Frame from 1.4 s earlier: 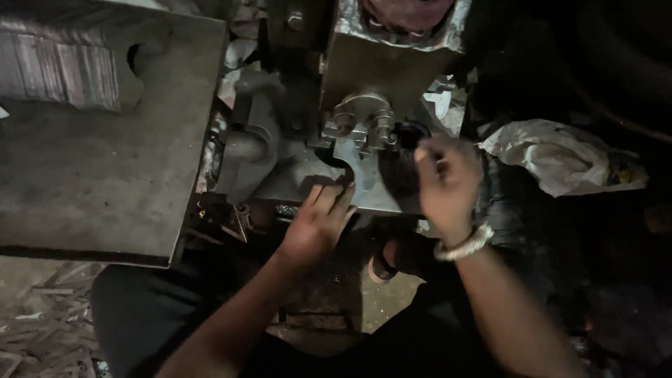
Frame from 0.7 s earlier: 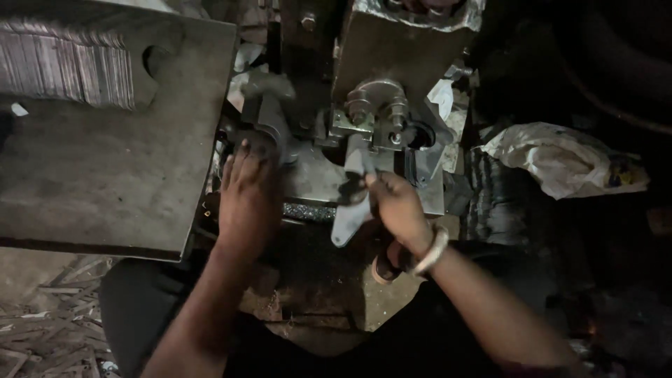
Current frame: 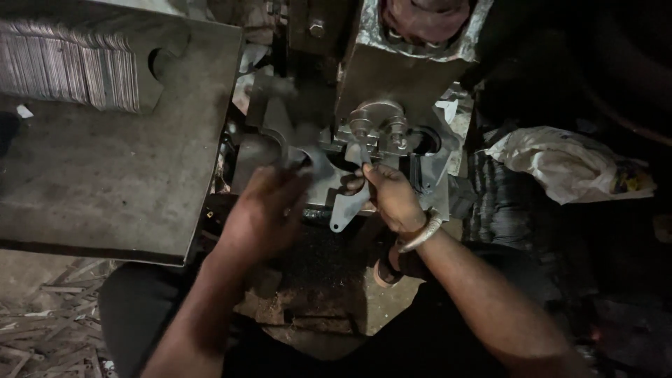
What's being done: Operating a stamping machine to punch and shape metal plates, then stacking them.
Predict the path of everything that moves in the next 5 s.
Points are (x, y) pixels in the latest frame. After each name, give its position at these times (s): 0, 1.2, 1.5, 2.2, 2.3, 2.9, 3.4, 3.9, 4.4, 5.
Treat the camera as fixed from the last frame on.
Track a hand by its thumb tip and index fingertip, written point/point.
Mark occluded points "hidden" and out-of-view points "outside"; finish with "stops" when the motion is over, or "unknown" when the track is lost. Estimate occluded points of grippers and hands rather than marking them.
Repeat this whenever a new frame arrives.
notched grey metal plate: (357, 189) (441, 149) (441, 149) (441, 149) (441, 149) (441, 149) hidden hidden hidden hidden
notched grey metal plate: (291, 152) (365, 175) (362, 166) (357, 192) (356, 193) (370, 205) (429, 161) hidden hidden hidden
notched grey metal plate: hidden (280, 143) (280, 143) (280, 143) (280, 143) (357, 166) (354, 164) (344, 165) (372, 187) (399, 178)
left hand: (296, 195)/(302, 174) (359, 215)/(360, 186) (358, 214)/(359, 190) (279, 185)/(276, 159) (280, 182)/(277, 158) (345, 215)/(343, 193) (358, 211)/(357, 193) (351, 228)/(353, 205) (327, 211)/(313, 178) (277, 201)/(276, 178)
right hand: (367, 164)/(357, 174) (401, 182)/(399, 167) (365, 206)/(359, 171) (368, 168)/(359, 178) (368, 168)/(357, 178) (388, 183)/(385, 186) (451, 132)/(460, 129) (376, 197)/(364, 173) (398, 176)/(401, 168) (407, 155)/(404, 173)

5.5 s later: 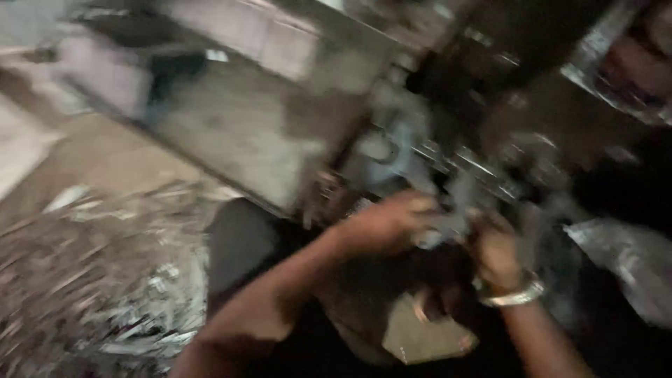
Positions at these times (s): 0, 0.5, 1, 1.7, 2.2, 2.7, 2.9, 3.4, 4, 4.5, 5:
notched grey metal plate: (462, 218) (569, 227) (593, 197) (593, 197) (593, 197) (593, 197) hidden hidden hidden hidden hidden
notched grey metal plate: (422, 184) (508, 182) (510, 195) (475, 210) (465, 206) (485, 222) (565, 226) (574, 212) stops
notched grey metal plate: hidden (431, 135) (431, 135) (431, 135) (431, 132) (492, 187) (497, 188) (497, 183) hidden hidden (469, 211)
left hand: (425, 235)/(444, 223) (460, 226)/(472, 201) (457, 232)/(471, 206) (395, 169)/(406, 152) (392, 163)/(398, 146) (446, 221)/(460, 204) (460, 223)/(473, 202) (457, 224)/(470, 201) (463, 245)/(477, 235) (413, 208)/(421, 201) (401, 176)/(410, 159)
right hand: (471, 235)/(472, 231) (583, 199)/(587, 197) (522, 214)/(528, 201) (479, 195)/(461, 204) (474, 187)/(458, 195) (497, 212)/(492, 212) (569, 222)/(572, 220) (580, 197)/(591, 190) (429, 214)/(438, 184) (431, 221)/(431, 211) (470, 202)/(456, 197)

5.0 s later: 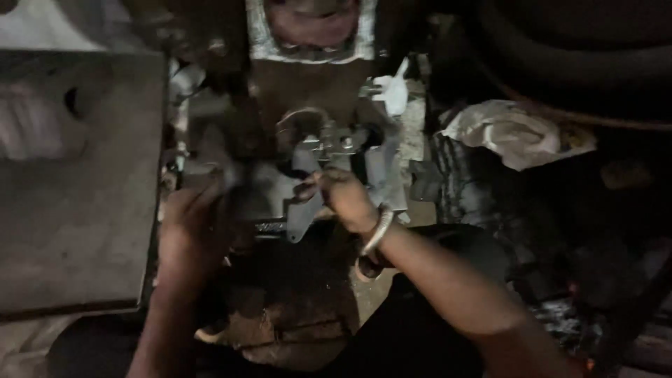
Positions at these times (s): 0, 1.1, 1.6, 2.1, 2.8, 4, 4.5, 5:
notched grey metal plate: (308, 194) (367, 141) (367, 141) (367, 141) (367, 141) hidden hidden hidden
notched grey metal plate: (217, 168) (306, 177) (292, 173) (305, 202) (304, 202) (366, 142) stops
notched grey metal plate: hidden (218, 179) (218, 179) (217, 176) (270, 189) (297, 173) (301, 219) (299, 199)
left hand: (224, 209)/(220, 190) (315, 222)/(312, 196) (306, 223)/(301, 199) (218, 220)/(209, 195) (262, 242)/(265, 210) (314, 222)/(308, 199) (224, 216)/(218, 191) (217, 216)/(209, 193)
right hand: (316, 178)/(306, 181) (392, 115)/(401, 107) (312, 206)/(298, 185) (313, 176)/(306, 189) (314, 177)/(310, 186) (329, 207)/(310, 181) (309, 206)/(310, 218) (313, 172)/(306, 186)

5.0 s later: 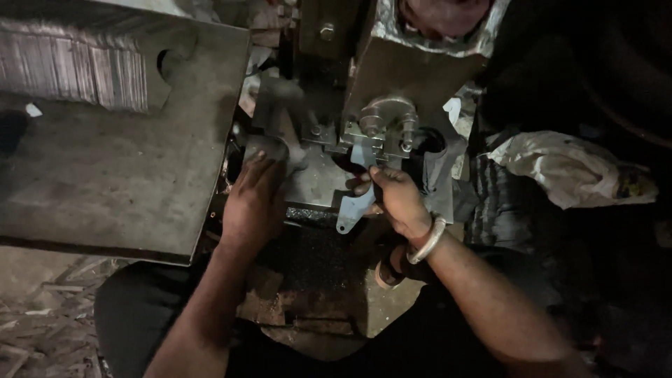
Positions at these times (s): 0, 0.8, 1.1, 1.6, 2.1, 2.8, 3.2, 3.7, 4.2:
notched grey metal plate: (362, 189) (446, 166) (444, 151) (444, 151) (444, 151) (444, 151) (444, 151) hidden hidden
notched grey metal plate: (288, 147) (361, 164) (362, 167) (364, 167) (360, 202) (359, 192) (376, 201) (431, 159) (451, 165)
notched grey metal plate: hidden (284, 149) (284, 149) (284, 149) (284, 149) (285, 150) (357, 167) (364, 167) hidden
left hand: (281, 185)/(280, 161) (360, 210)/(361, 186) (361, 215)/(365, 197) (366, 214)/(368, 191) (292, 189)/(289, 176) (284, 183)/(285, 166) (345, 213)/(350, 190) (356, 212)/(360, 192) (397, 236)/(405, 211)
right hand: (375, 167)/(364, 179) (458, 164)/(462, 157) (454, 134)/(462, 129) (386, 207)/(377, 181) (370, 197)/(361, 202) (372, 169)/(359, 180) (392, 184)/(389, 187) (457, 128)/(464, 122) (608, 233)/(609, 230)

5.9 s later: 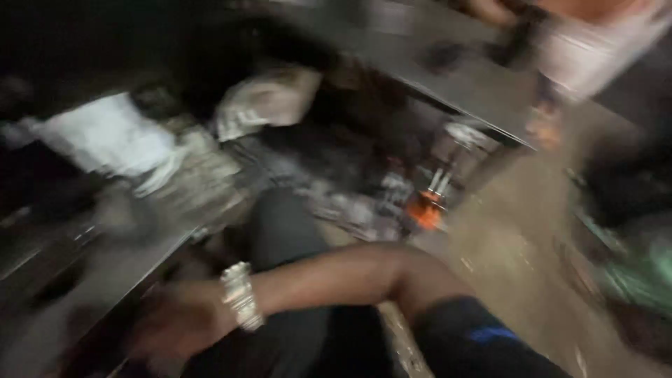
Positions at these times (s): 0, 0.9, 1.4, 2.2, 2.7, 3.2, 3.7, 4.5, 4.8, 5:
notched grey metal plate: hidden (118, 286) (117, 285) (153, 252) (121, 200) (121, 200) (121, 200) (121, 200) hidden hidden
notched grey metal plate: outside outside outside (82, 279) (75, 271) (63, 282) (123, 289) (102, 297) (145, 252) (154, 192)
notched grey metal plate: hidden hidden hidden outside outside outside outside outside (79, 279) (78, 273)
right hand: (164, 351)/(135, 345) (119, 259)/(122, 273) (119, 257)/(121, 272) (159, 232)/(161, 225) (129, 150)/(138, 137) (133, 291)/(87, 284) (122, 268)/(125, 283) (101, 267)/(102, 280) (155, 233)/(155, 230) (166, 174)/(168, 167)

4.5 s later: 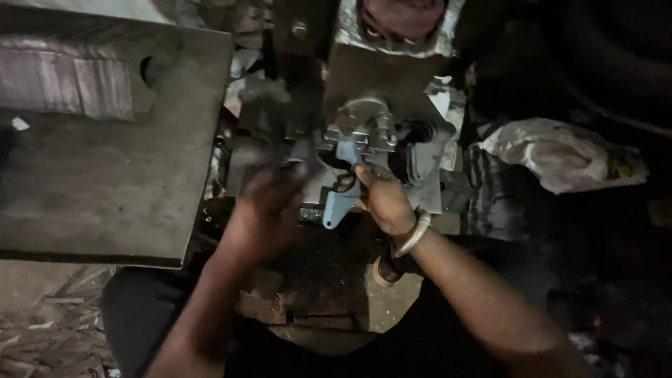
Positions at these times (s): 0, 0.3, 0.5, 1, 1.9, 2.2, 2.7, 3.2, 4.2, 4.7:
notched grey metal plate: (349, 187) (405, 191) (455, 158) (436, 149) (436, 149) (436, 149) (436, 149) hidden hidden hidden
notched grey metal plate: (302, 163) (357, 167) (365, 165) (368, 162) (355, 193) (354, 188) (353, 187) (441, 159) (429, 146) (429, 146)
notched grey metal plate: hidden (275, 148) (275, 148) (275, 148) (275, 148) (275, 148) (292, 156) (357, 167) (346, 212) (358, 187)
left hand: (293, 195)/(304, 170) (344, 211)/(352, 196) (365, 207)/(366, 187) (368, 206)/(369, 184) (278, 182)/(274, 158) (267, 184)/(267, 161) (282, 188)/(288, 169) (355, 213)/(358, 187) (334, 216)/(331, 188) (278, 181)/(276, 162)
right hand: (361, 166)/(353, 174) (416, 183)/(415, 179) (467, 150)/(470, 146) (469, 133)/(479, 123) (366, 176)/(358, 190) (366, 167)/(360, 181) (368, 169)/(361, 176) (455, 145)/(459, 141) (362, 210)/(364, 198) (368, 167)/(360, 178)

